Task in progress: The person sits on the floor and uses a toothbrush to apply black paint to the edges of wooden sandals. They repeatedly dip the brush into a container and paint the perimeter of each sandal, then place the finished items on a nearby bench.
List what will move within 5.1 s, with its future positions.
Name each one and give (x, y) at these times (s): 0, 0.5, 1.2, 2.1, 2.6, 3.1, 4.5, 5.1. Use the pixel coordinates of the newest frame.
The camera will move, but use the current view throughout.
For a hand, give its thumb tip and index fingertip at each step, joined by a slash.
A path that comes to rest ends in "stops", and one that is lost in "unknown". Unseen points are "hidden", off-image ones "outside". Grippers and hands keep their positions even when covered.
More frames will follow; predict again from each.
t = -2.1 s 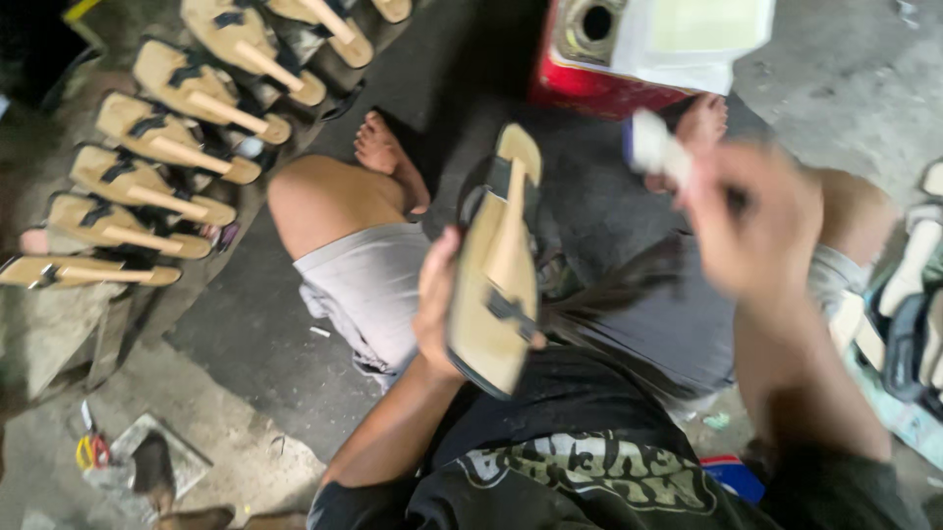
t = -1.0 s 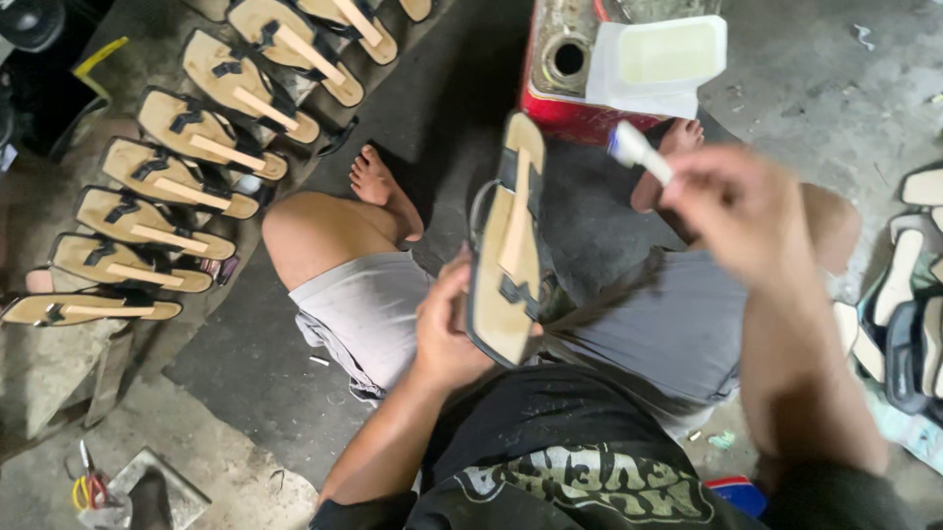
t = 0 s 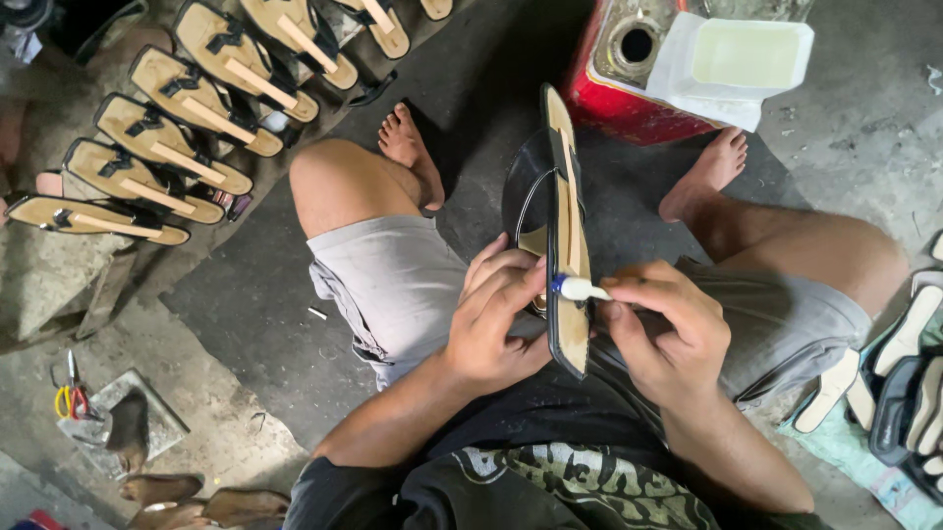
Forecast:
black-strapped sandal with tan sole: (563, 233) (568, 255) (578, 283) (589, 286) (603, 305) (606, 326) (590, 323) (563, 313)
white and blue toothbrush: (607, 296) (625, 305) (631, 273) (631, 294) (646, 295) (665, 298) (653, 314) (625, 287)
left hand: (570, 320)/(547, 268) (574, 333)/(553, 248) (576, 354)/(556, 266) (580, 357)/(575, 269) (588, 356)/(590, 264) (578, 348)/(594, 269) (559, 293)/(575, 227) (510, 256)/(526, 216)
right hand: (610, 299)/(614, 284) (619, 304)/(630, 292) (628, 278)/(640, 264) (626, 297)/(637, 285) (643, 292)/(661, 282) (669, 286)/(687, 276) (662, 302)/(676, 297) (637, 288)/(645, 278)

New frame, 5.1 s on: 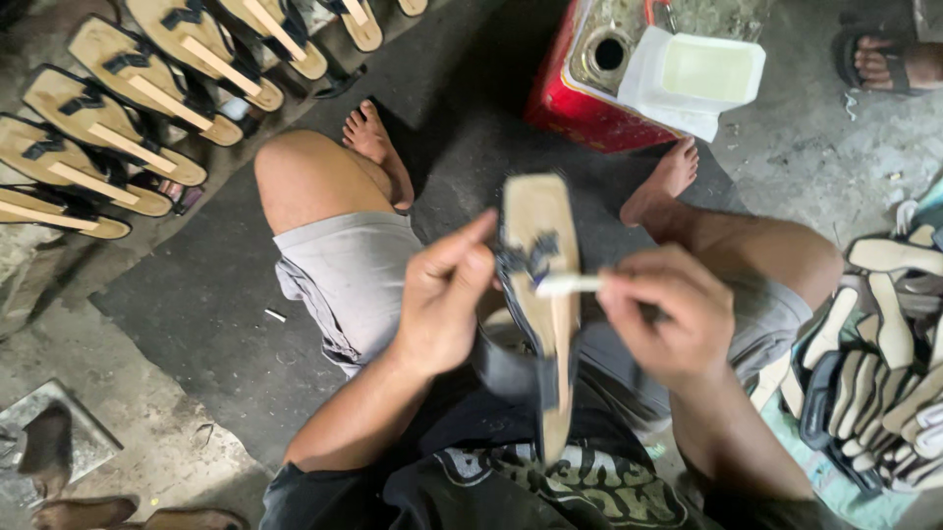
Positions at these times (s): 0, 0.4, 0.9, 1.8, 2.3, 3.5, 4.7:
black-strapped sandal with tan sole: (539, 309) (473, 215) (508, 180) (505, 228) (551, 244) (530, 205) (501, 201)
white and blue toothbrush: (598, 283) (644, 297) (615, 296) (755, 95) (625, 236) (574, 310) (578, 307)
left hand: (487, 253)/(500, 214) (381, 206)/(396, 147) (465, 267)/(538, 215) (472, 231)/(515, 258) (516, 253)/(555, 276) (492, 241)/(532, 208) (472, 241)/(491, 194)
right hand: (610, 283)/(618, 274) (574, 335)/(570, 297) (553, 317)/(551, 287) (761, 114)/(757, 101) (626, 245)/(629, 230) (577, 306)/(586, 298) (581, 305)/(586, 296)

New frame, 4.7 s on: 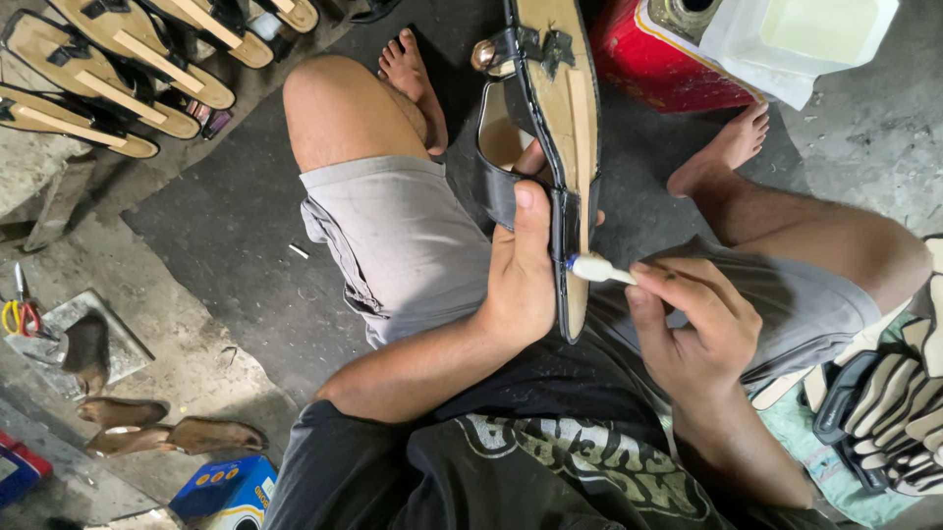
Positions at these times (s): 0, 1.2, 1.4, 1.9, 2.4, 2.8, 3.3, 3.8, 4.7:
black-strapped sandal with tan sole: (560, 147) (644, 164) (644, 170) (577, 181) (586, 165) (600, 169) (608, 179) (631, 233) (662, 262)
white and blue toothbrush: (631, 278) (775, 263) (780, 219) (815, 45) (842, 103) (649, 257) (648, 271) (696, 248) (711, 247)
left hand: (522, 191)/(546, 138) (619, 239)/(612, 173) (629, 216)/(613, 137) (589, 224)/(537, 138) (582, 202)/(557, 165) (591, 223)/(574, 216) (591, 233)/(591, 223) (624, 294)/(629, 186) (633, 298)/(653, 175)
right hand: (633, 276)/(643, 267) (695, 210)/(732, 216) (704, 226)/(750, 207) (827, 55)/(821, 42) (846, 109)/(846, 93) (652, 272)/(649, 253) (646, 277)/(657, 262) (690, 253)/(704, 237) (706, 245)/(723, 234)

